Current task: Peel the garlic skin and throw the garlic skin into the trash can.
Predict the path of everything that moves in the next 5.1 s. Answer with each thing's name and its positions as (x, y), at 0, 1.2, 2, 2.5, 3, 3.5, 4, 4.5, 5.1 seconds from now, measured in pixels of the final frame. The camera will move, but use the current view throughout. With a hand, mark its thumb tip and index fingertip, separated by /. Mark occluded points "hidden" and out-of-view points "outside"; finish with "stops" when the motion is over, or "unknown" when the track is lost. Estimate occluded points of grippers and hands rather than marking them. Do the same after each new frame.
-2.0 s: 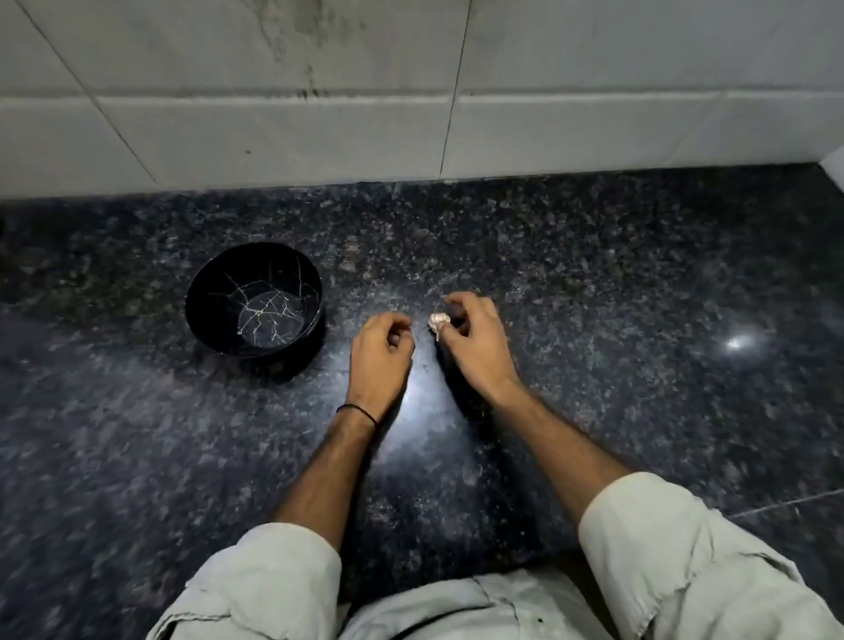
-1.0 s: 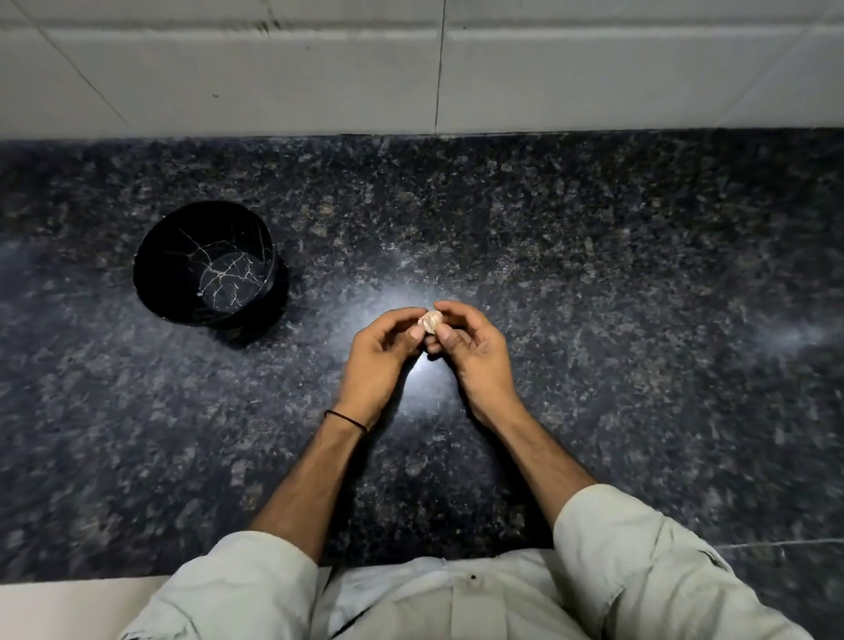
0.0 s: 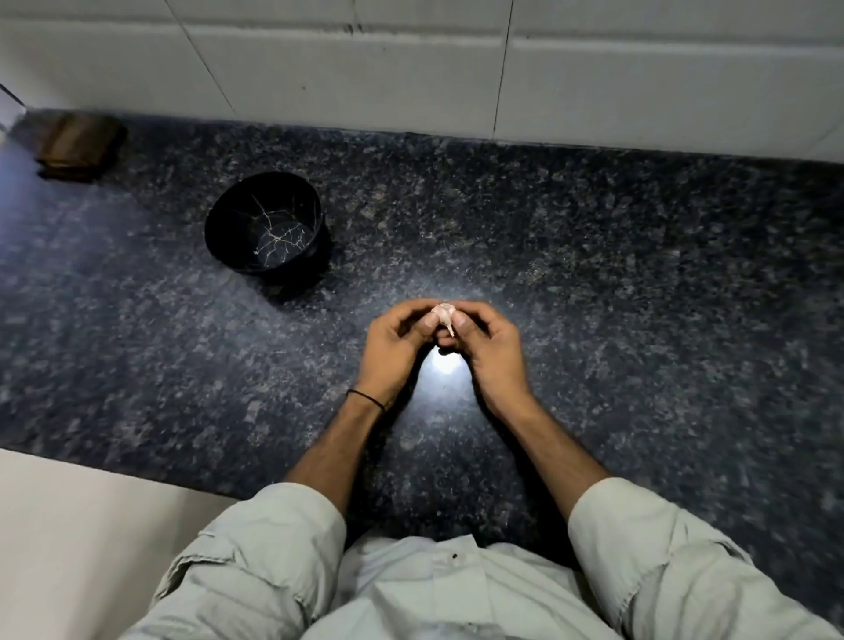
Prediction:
white garlic bulb: (444, 314) (443, 318) (444, 319) (435, 281) (430, 287) stops
small garlic clove: hidden hidden hidden (492, 306) (477, 317) (468, 330) (466, 329) stops
left hand: (435, 323)/(439, 313) (437, 336)/(434, 314) (441, 330)/(442, 317) (429, 295)/(439, 278) (437, 337)/(422, 302) (460, 336)/(466, 328) (458, 333)/(463, 326) (459, 334)/(464, 329) (455, 327)/(463, 329)
right hand: (451, 317)/(446, 310) (446, 325)/(449, 316) (461, 318)/(457, 321) (502, 305)/(490, 302) (486, 319)/(477, 313) (478, 332)/(470, 330) (478, 332)/(468, 335) (476, 329)/(470, 335) (480, 325)/(473, 332)

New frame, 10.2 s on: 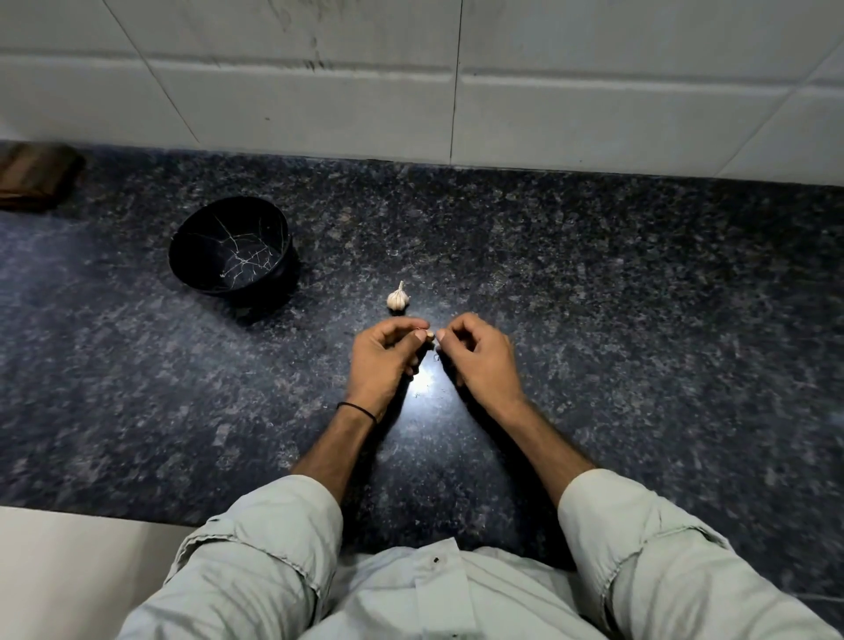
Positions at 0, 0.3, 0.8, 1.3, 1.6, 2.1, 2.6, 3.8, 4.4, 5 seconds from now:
left hand: (421, 337)/(426, 332) (424, 336)/(428, 334) (421, 334)/(425, 350) (420, 332)/(425, 346) (420, 340)/(424, 340) (424, 341)/(430, 340) (423, 338)/(428, 336) (424, 335)/(428, 346) stops

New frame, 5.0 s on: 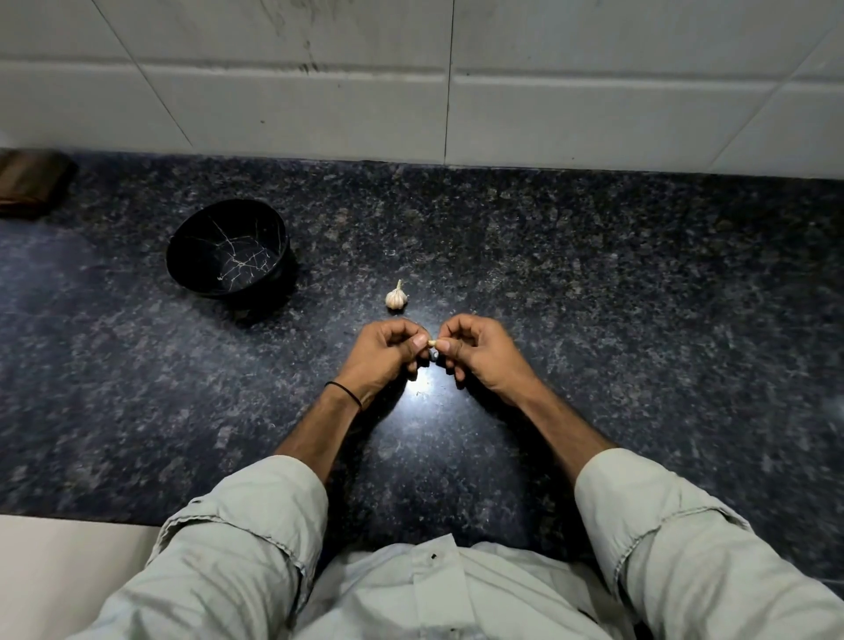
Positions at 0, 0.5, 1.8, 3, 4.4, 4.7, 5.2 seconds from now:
small garlic clove: (433, 343) (432, 342) (432, 337) (432, 328) (431, 337) (427, 335) (377, 336)
left hand: (424, 339)/(429, 342) (425, 337)/(428, 345) (427, 333)/(427, 350) (424, 328)/(428, 339) (422, 335)/(430, 342) (419, 336)/(426, 339) (373, 340)/(377, 335)
right hand: (437, 344)/(441, 345) (439, 342)/(439, 342) (442, 337)/(439, 339) (443, 323)/(439, 333) (442, 328)/(439, 340) (445, 328)/(440, 338) (428, 330)/(438, 337)

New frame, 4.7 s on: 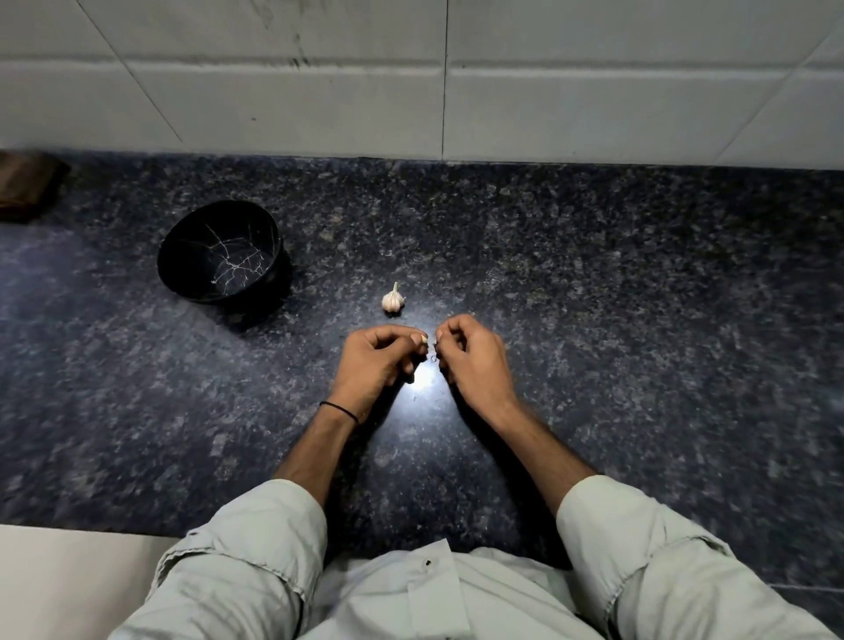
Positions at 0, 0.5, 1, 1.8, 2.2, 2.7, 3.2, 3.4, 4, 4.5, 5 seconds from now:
small garlic clove: (425, 339) (373, 339) (378, 346) stops
papery garlic skin scraps: (435, 343) (423, 345) (430, 349) (428, 352) hidden hidden hidden (466, 360) (509, 404) outside outside
left hand: (416, 341)/(423, 343) (369, 344)/(373, 339) (367, 365)/(376, 351) (384, 375)/(380, 363) (384, 373)/(379, 363) (385, 373)/(378, 362) (384, 377)/(380, 365) (377, 375)/(381, 358) (439, 389)/(453, 384) outside outside
right hand: (442, 331)/(437, 342) (426, 334)/(436, 341) (443, 332)/(447, 347) (427, 339)/(429, 338) (432, 348)/(408, 342) (466, 383)/(454, 377) (460, 377)/(453, 375) (476, 353)/(465, 351) (509, 406)/(516, 388) outside outside

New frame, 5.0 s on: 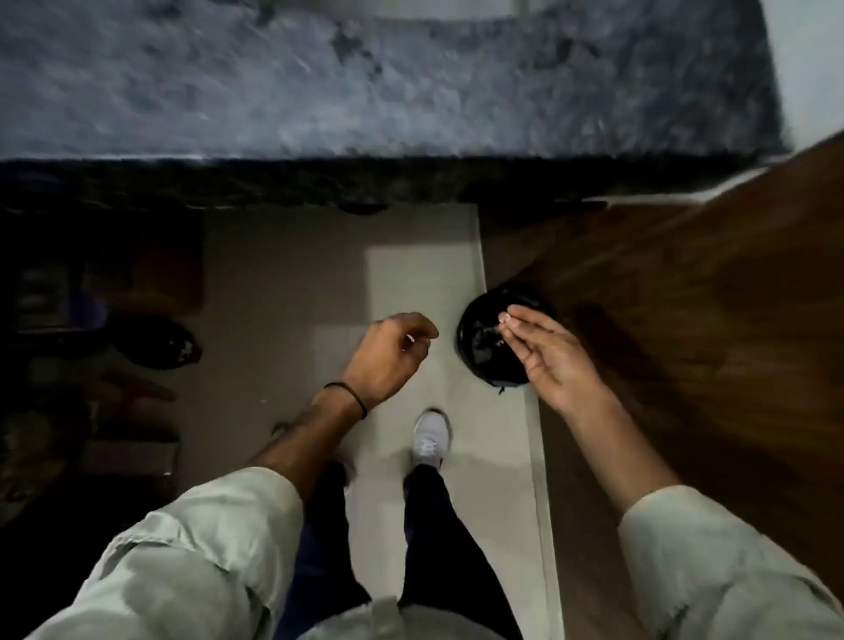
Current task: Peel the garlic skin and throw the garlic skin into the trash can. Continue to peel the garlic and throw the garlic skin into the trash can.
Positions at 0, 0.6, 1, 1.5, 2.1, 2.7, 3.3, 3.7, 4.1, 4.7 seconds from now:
papery garlic skin scraps: (502, 323) (521, 349) hidden hidden hidden hidden hidden hidden hidden hidden
left hand: (421, 341)/(436, 338) (479, 353)/(487, 353) (477, 356)/(485, 354) (472, 353)/(482, 348) (415, 342)/(431, 335) outside outside outside outside outside
right hand: (510, 327)/(509, 311) (526, 356)/(519, 353) (519, 352)/(514, 350) (518, 356)/(510, 350) (464, 346)/(461, 333) outside outside outside outside outside

